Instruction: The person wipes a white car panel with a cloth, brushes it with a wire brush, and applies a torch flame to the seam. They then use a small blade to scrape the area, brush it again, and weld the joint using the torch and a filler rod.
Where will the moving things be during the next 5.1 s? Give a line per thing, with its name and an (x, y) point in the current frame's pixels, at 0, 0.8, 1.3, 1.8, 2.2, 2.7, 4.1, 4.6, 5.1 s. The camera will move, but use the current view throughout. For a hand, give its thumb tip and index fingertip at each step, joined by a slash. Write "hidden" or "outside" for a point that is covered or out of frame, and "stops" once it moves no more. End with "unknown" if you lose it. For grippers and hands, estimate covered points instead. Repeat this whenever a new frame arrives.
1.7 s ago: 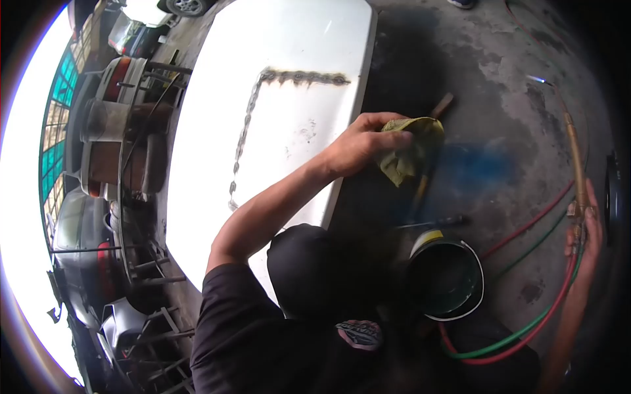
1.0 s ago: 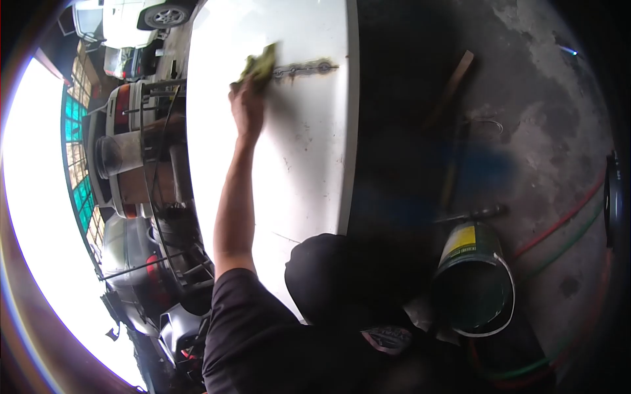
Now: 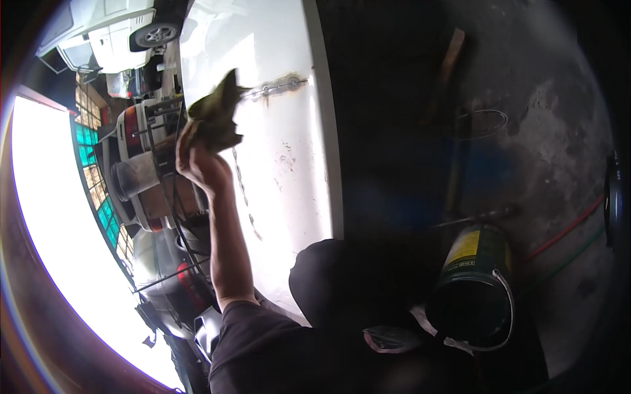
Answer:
yellow-green cloth: (219, 110) (231, 86) (425, 143) (277, 75) (228, 94) (242, 81) (340, 60) (230, 88) (233, 93)
left hand: (199, 136)/(197, 123) (237, 110)/(236, 101) (370, 188)/(399, 170) (290, 114)/(281, 90) (238, 102)/(242, 98) (248, 100)/(256, 94) (334, 112)/(340, 96) (231, 113)/(228, 100) (244, 109)/(251, 99)

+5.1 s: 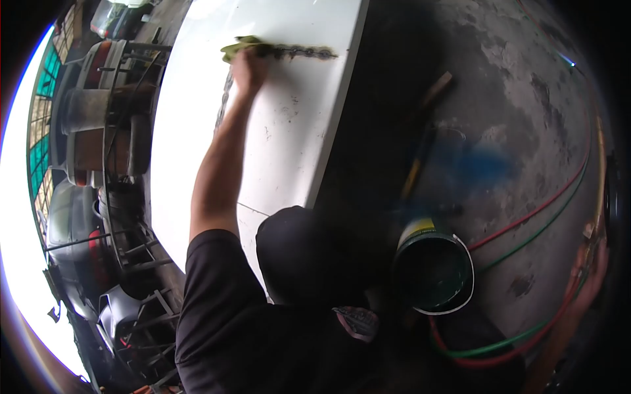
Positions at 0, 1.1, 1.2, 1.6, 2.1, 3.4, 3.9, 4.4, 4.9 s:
yellow-green cloth: (245, 47) (267, 76) (270, 79) (247, 90) (250, 114) hidden hidden hidden hidden
wooden wire brush: (437, 91) (437, 91) (437, 91) (437, 91) (437, 91) (221, 246) (229, 250) (190, 235) (225, 251)
brass gas welding torch with hoses: (599, 177) (595, 257) hidden hidden (538, 306) (426, 375) (364, 365) (268, 353) (275, 335)
left hand: (267, 57)/(276, 52) (227, 84)/(239, 71) (242, 84)/(244, 83) (305, 102)/(314, 82) (424, 112)/(422, 101) (226, 273)/(214, 262) (234, 277)/(221, 259) (192, 269)/(191, 243) (220, 278)/(218, 256)

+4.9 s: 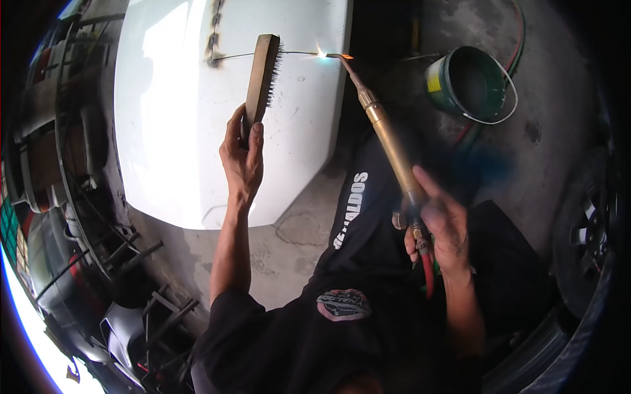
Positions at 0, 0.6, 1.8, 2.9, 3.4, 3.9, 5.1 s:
wooden wire brush: (261, 84) (280, 80) (278, 75) (292, 74) (343, 76) (241, 84) (266, 94)
brass gas welding torch with hoses: (391, 150) (393, 147) (391, 144) (475, 129) (467, 131) (383, 137) (370, 136)
left hand: (260, 123)/(246, 108) (274, 119)/(259, 103) (270, 115)/(258, 90) (269, 116)/(276, 83) (317, 113)/(332, 83) (246, 124)/(229, 106) (268, 134)/(251, 115)
right hand: (427, 207)/(415, 170) (424, 205)/(415, 169) (422, 209)/(414, 169) (508, 251)/(496, 177) (501, 247)/(487, 174) (420, 206)/(410, 165) (407, 195)/(396, 158)

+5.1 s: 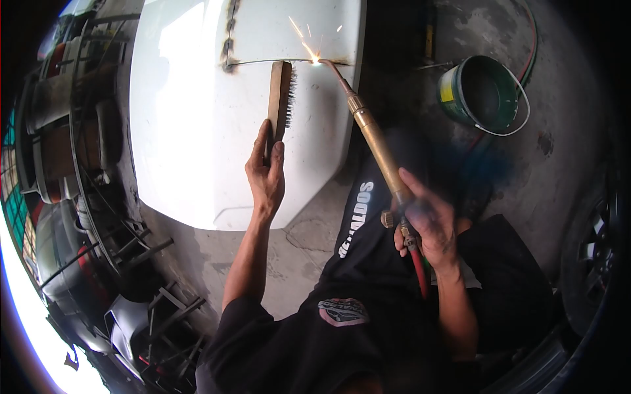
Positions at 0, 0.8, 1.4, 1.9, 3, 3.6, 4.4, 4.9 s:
wooden wire brush: (280, 103) (283, 97) (334, 87) (291, 83) (247, 119) (265, 105) (270, 95) (314, 83)
brass gas welding torch with hoses: (380, 150) (381, 153) (430, 152) (442, 151) (355, 150) (352, 146) (353, 147) (418, 128)
left hand: (281, 143)/(264, 123) (283, 137)/(268, 117) (315, 129)/(319, 98) (277, 129)/(277, 99) (253, 156)/(237, 138) (269, 143)/(256, 124) (274, 131)/(260, 114) (301, 125)/(301, 97)
right hand: (412, 209)/(404, 172) (413, 217)/(404, 179) (459, 250)/(454, 190) (471, 271)/(468, 202) (390, 212)/(383, 173) (386, 207)/(379, 169) (388, 211)/(381, 173) (451, 224)/(445, 170)

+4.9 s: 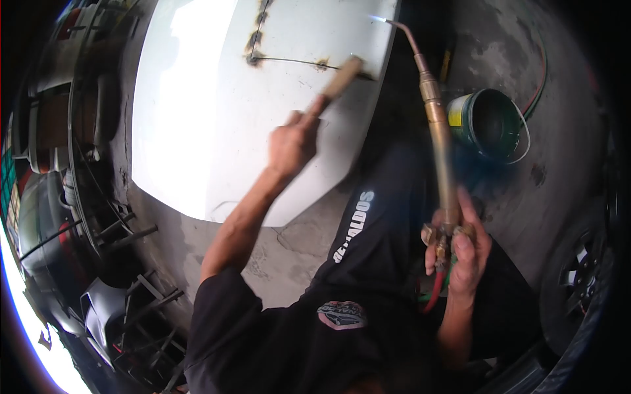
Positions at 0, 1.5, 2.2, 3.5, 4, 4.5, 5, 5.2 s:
wooden wire brush: (336, 85) (289, 72) (244, 114) (267, 95) (277, 68) (260, 71) (305, 80) (309, 83)
brass gas welding torch with hoses: (440, 143) (423, 147) (348, 136) (356, 135) (372, 131) (421, 129) (405, 126) (414, 131)
left hand: (316, 124)/(321, 96) (274, 116)/(273, 87) (249, 149)/(235, 134) (271, 132)/(255, 115) (277, 113)/(268, 85) (262, 113)/(257, 84) (288, 124)/(286, 94) (300, 129)/(297, 102)
right hand: (462, 234)/(458, 185) (457, 256)/(451, 198) (382, 197)/(376, 160) (387, 198)/(381, 162) (406, 204)/(399, 163) (453, 243)/(447, 174) (445, 240)/(434, 171) (451, 243)/(444, 175)

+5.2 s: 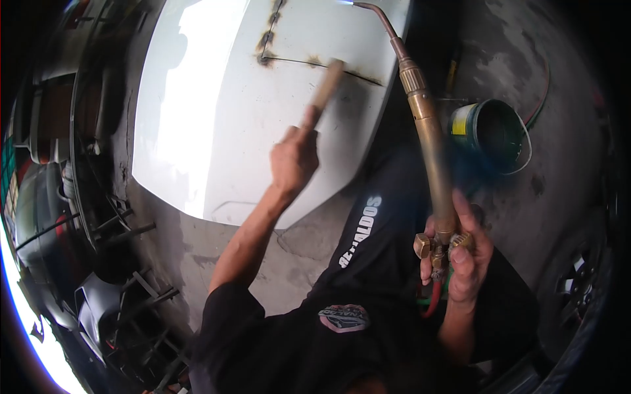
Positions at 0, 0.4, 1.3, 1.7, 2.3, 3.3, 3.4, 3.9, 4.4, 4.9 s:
wooden wire brush: (325, 91) (340, 89) (267, 109) (269, 106) (270, 96) (295, 78) (293, 81) (290, 83) (237, 108) (247, 110)
brass gas welding torch with hoses: (431, 146) (433, 142) (342, 136) (345, 137) (349, 138) (402, 124) (404, 124) (400, 134) (340, 131) (324, 130)
left hand: (313, 135)/(313, 108) (317, 130)/(323, 104) (270, 147)/(256, 129) (273, 141)/(260, 125) (274, 132)/(260, 117) (281, 119)/(282, 92) (280, 121)/(282, 94) (276, 119)/(275, 93) (244, 140)/(230, 125) (255, 145)/(243, 130)
right hand: (460, 250)/(455, 188) (461, 243)/(455, 185) (372, 194)/(370, 161) (376, 193)/(370, 160) (380, 194)/(374, 161) (437, 225)/(429, 167) (441, 230)/(434, 169) (438, 232)/(429, 174) (376, 193)/(369, 156) (353, 181)/(348, 152)

